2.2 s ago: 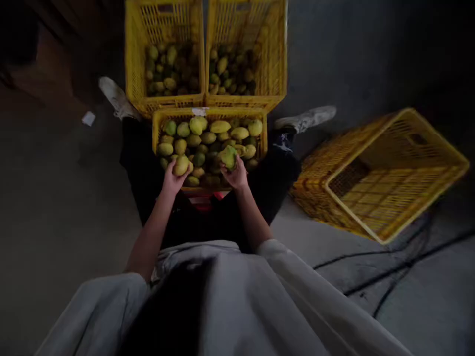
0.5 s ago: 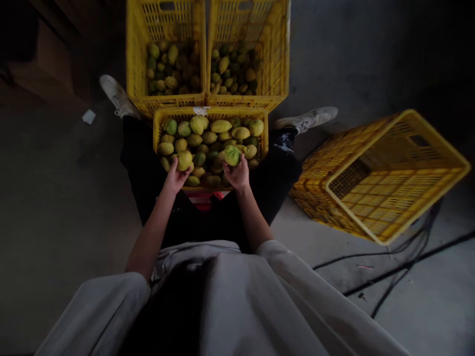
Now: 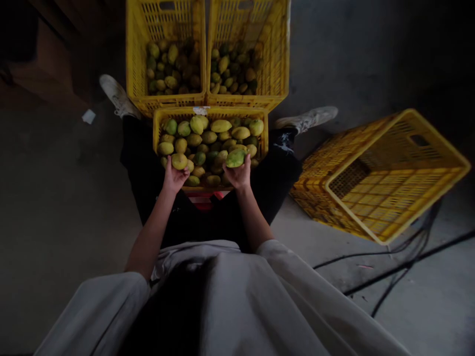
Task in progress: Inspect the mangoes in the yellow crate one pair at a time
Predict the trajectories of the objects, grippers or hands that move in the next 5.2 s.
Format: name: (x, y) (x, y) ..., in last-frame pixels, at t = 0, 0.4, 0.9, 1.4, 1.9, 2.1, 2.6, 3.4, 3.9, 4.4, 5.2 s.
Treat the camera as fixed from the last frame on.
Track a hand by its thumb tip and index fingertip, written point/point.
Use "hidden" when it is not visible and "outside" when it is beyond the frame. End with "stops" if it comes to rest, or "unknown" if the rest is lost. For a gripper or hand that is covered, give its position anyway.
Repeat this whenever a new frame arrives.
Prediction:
green mango: (235, 158) (234, 158) (233, 157) (234, 156) (234, 161) (229, 161) (232, 154) (226, 161) (226, 158) (229, 157) (225, 157)
left hand: (167, 154)/(180, 157) (173, 157)/(180, 155) (176, 157)/(184, 156) (177, 158)/(184, 156) (178, 156)/(183, 155) (177, 157)/(183, 156) stops
right hand: (247, 151)/(237, 152) (245, 149)/(233, 154) (239, 156)/(235, 151) (245, 148)/(234, 152) (241, 151)/(232, 155) (236, 153)/(229, 153) (240, 150)/(231, 151) (234, 154)/(226, 155) (229, 156)/(226, 151) (237, 151)/(227, 154) (231, 153)/(226, 152)

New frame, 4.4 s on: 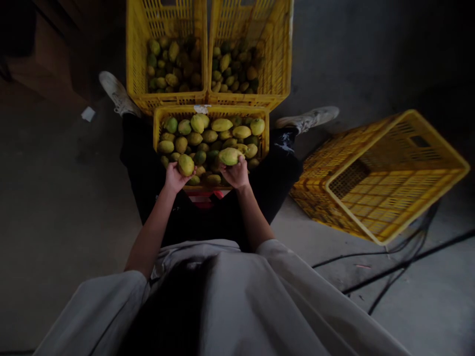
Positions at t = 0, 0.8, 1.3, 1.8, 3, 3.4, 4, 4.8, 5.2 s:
small yellow mango: (186, 165) (183, 159) (181, 164) (182, 159) (180, 162) (184, 159) (163, 74) hidden hidden
left hand: (177, 159)/(186, 155) (175, 157)/(178, 154) (171, 157)/(181, 156) (173, 155)/(183, 152) (172, 156)/(181, 155) (177, 156)/(181, 154) (150, 86)/(159, 77) (198, 167)/(193, 159) (196, 159)/(193, 155)

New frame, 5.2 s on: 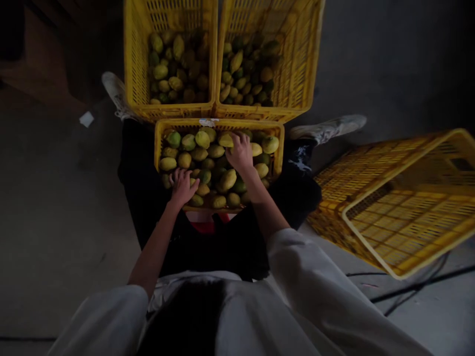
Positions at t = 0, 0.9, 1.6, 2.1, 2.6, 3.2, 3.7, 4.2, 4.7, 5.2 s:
yellow-green mango: (202, 139) (202, 139) (202, 139) (207, 140) (204, 147) (195, 186) (193, 188) (187, 191) (190, 183) (185, 187)
yellow-green speckled mango: (209, 133) (209, 133) (209, 133) (208, 132) (222, 151) (233, 194) (233, 193) (230, 190) (239, 190) (234, 184)
oblong yellow mango: (228, 140) (215, 157) stops
left hand: (200, 180)/(197, 174) (203, 154)/(202, 155) (197, 144)/(200, 140) (206, 147)/(204, 140) (197, 143)/(204, 147) (196, 187)/(191, 184) (187, 183)/(188, 185) (178, 183)/(185, 182) (183, 181)/(186, 181) (179, 183)/(188, 179)
right hand: (227, 150)/(226, 137) (207, 139)/(209, 128) unknown

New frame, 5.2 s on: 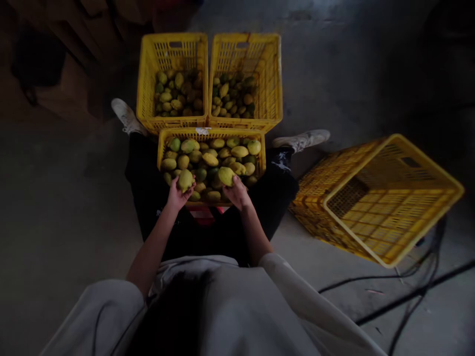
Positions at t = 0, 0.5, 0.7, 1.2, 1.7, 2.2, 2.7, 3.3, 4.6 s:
right hand: (231, 175)/(231, 173) (238, 172)/(233, 175) (232, 177)/(232, 171) (239, 171)/(232, 172) (240, 171)/(229, 175) (232, 174)/(231, 172) (238, 173)/(234, 172) (243, 171)/(234, 175) (234, 173)/(231, 170)

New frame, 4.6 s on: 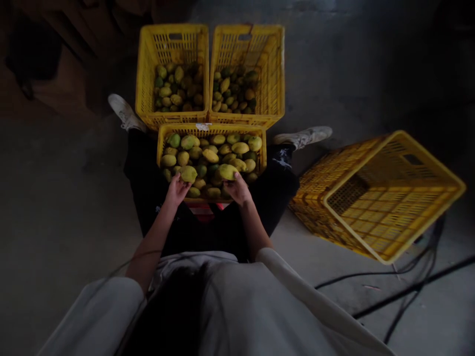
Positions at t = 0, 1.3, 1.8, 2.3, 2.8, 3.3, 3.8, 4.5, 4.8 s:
right hand: (234, 169)/(231, 166) (235, 167)/(232, 168) (239, 167)/(233, 166) (242, 166)/(236, 167) (240, 166)/(233, 169) (235, 170)/(230, 168) (244, 167)/(234, 167) (233, 167)/(231, 164) (235, 168)/(233, 170)

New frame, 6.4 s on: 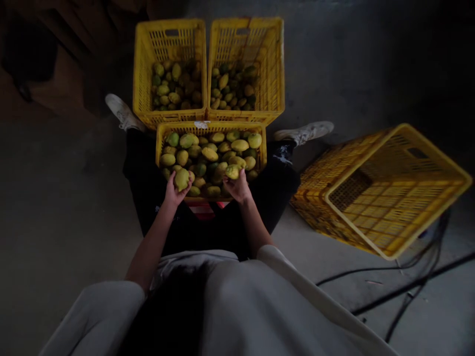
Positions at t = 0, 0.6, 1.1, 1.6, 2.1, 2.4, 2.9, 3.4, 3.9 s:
yellow-green mango: (181, 179) (183, 172) (182, 174) (181, 178) (179, 173) (174, 172) (175, 175) (182, 170) (180, 176)
left hand: (175, 172)/(185, 169) (174, 171)/(181, 166) (172, 169)/(183, 168) (174, 171)/(182, 171) (171, 172)/(176, 169) (163, 170)/(173, 170) (165, 170)/(177, 168) (174, 170)/(181, 168) (168, 170)/(178, 170)
right hand: (242, 163)/(231, 169) (243, 162)/(230, 167) (235, 167)/(230, 168) (233, 166)/(228, 170) unknown

